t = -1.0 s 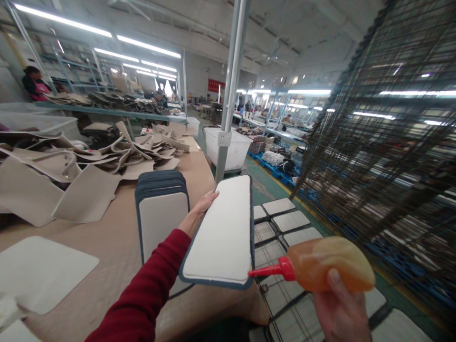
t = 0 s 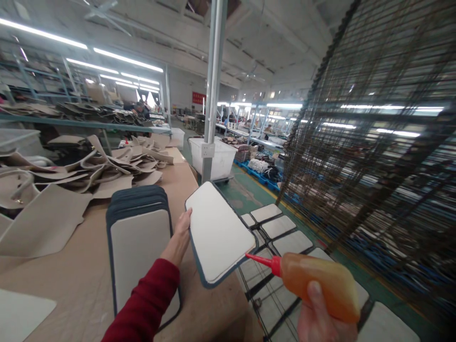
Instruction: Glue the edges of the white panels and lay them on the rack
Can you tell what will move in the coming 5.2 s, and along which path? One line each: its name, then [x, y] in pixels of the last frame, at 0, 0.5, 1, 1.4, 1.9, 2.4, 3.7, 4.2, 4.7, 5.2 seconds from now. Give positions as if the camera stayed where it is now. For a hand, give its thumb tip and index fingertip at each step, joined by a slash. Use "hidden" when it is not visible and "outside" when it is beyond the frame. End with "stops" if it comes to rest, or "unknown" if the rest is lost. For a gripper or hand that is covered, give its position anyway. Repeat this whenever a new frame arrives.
amber glue bottle with red nozzle: [316, 282] [327, 267] [330, 249] [335, 259] [333, 274] [334, 273] [310, 278] [300, 260] [267, 249] [275, 264]
white panel with dark blue border: hidden [218, 229] [219, 238] [220, 238] [221, 232] [219, 230] [221, 222] [220, 216] [242, 228] [252, 238]
right hand: [308, 276]/[324, 279] [327, 268]/[329, 254] [331, 248]/[336, 234] [334, 259]/[342, 244] [328, 269]/[342, 261] [325, 266]/[339, 266] [305, 274]/[316, 268] [312, 258]/[300, 252] [275, 246]/[267, 242] [287, 261]/[274, 254]

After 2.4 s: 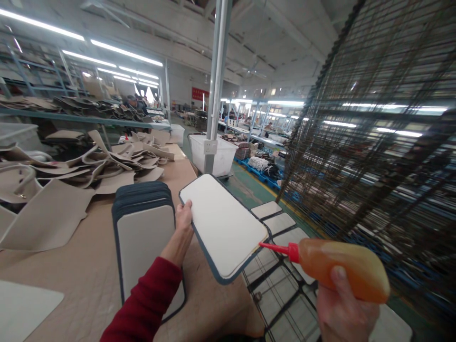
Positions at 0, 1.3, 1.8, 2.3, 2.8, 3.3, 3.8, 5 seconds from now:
amber glue bottle with red nozzle: [338, 267] [314, 271] [304, 255] [270, 244] [279, 259] [337, 271] [389, 257] [402, 283]
white panel with dark blue border: [222, 226] [224, 219] [223, 212] [246, 225] [256, 234] [238, 240] [225, 245] [232, 248]
left hand: [191, 201]/[190, 204] [192, 203]/[191, 204] [193, 206]/[191, 207] [223, 232]/[228, 223] [243, 221]/[242, 202] [241, 221]/[243, 222] [228, 222]/[239, 223] [228, 227]/[240, 225]
right hand: [330, 260]/[343, 260] [310, 267]/[321, 262] [315, 253]/[303, 247] [279, 242]/[271, 237] [291, 255]/[278, 249] [351, 273]/[335, 264] [398, 258]/[400, 244] [399, 278]/[417, 272]

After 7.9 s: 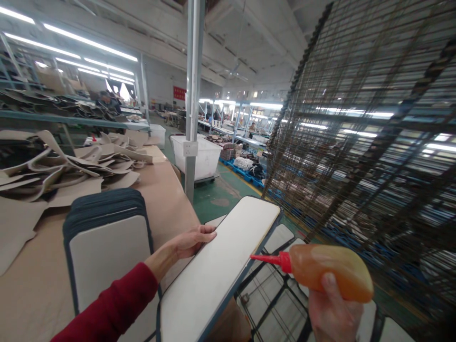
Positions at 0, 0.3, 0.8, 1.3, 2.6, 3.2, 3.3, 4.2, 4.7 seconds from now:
amber glue bottle with red nozzle: [327, 271] [325, 270] [321, 270] [315, 270] [305, 276] [302, 280] [301, 280] [316, 272] [306, 261]
white panel with dark blue border: [219, 264] [220, 264] [221, 264] [221, 262] [223, 247] [220, 239] [219, 238] [218, 226] [222, 226]
left hand: [217, 238]/[224, 236] [219, 235]/[225, 236] [223, 233]/[226, 234] [222, 230]/[223, 231] [221, 222]/[219, 223] [217, 218]/[215, 219] [216, 217]/[214, 218] [202, 215]/[200, 215] [209, 213]/[205, 212]
right hand: [324, 268]/[333, 261] [324, 268]/[329, 263] [319, 267]/[327, 257] [315, 268]/[320, 262] [303, 274]/[308, 264] [301, 280]/[306, 266] [299, 280]/[305, 267] [315, 267]/[320, 262] [306, 259]/[307, 250]

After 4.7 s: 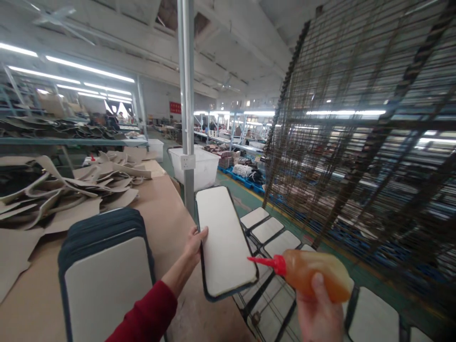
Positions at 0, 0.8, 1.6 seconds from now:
amber glue bottle with red nozzle: [313, 274] [311, 241] [288, 267]
white panel with dark blue border: [224, 239] [240, 260] [228, 255]
left hand: [210, 227]/[205, 226] [239, 237]/[236, 233] [225, 231]/[226, 228]
right hand: [313, 272]/[313, 261] [307, 244]/[319, 237] [287, 262]/[301, 249]

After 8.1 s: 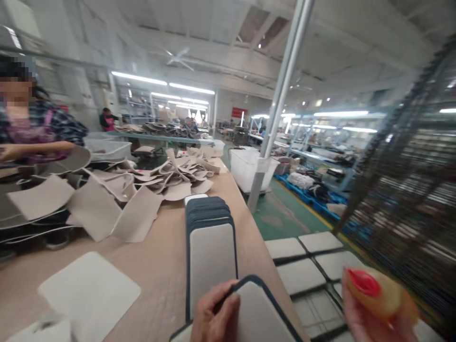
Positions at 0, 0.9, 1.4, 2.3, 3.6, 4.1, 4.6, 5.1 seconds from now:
amber glue bottle with red nozzle: [378, 296] hidden outside outside outside hidden hidden hidden
white panel with dark blue border: [246, 321] outside outside outside [350, 338] [337, 328] [333, 318] [326, 308]
left hand: [235, 293]/[240, 286] outside outside outside [417, 309]/[385, 308] [399, 295]/[371, 294] [394, 288]/[363, 285] [381, 272]/[354, 274]

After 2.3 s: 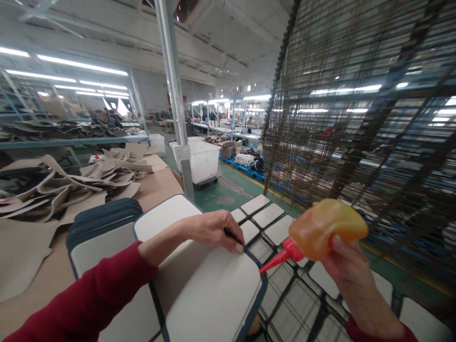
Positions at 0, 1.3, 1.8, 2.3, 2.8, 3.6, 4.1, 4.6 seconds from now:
amber glue bottle with red nozzle: [325, 230] [331, 243] [331, 249] [333, 254] [341, 259] [333, 239] [314, 227] [306, 228]
white panel with dark blue border: [199, 271] [196, 267] [194, 265] [193, 260] [192, 255] [202, 265] [198, 263] [193, 265]
left hand: [246, 254]/[244, 259] [235, 227]/[227, 235] [233, 223]/[225, 230] [231, 220]/[221, 226] [228, 213]/[220, 221] [215, 208]/[212, 215] [209, 211]/[205, 218] [207, 212]/[204, 217]
right hand: [330, 233]/[326, 214] [330, 249]/[343, 225] [329, 253]/[342, 231] [331, 261]/[339, 241] [328, 265]/[336, 252] [323, 236]/[347, 230] [310, 224]/[321, 219] [302, 226]/[313, 217]

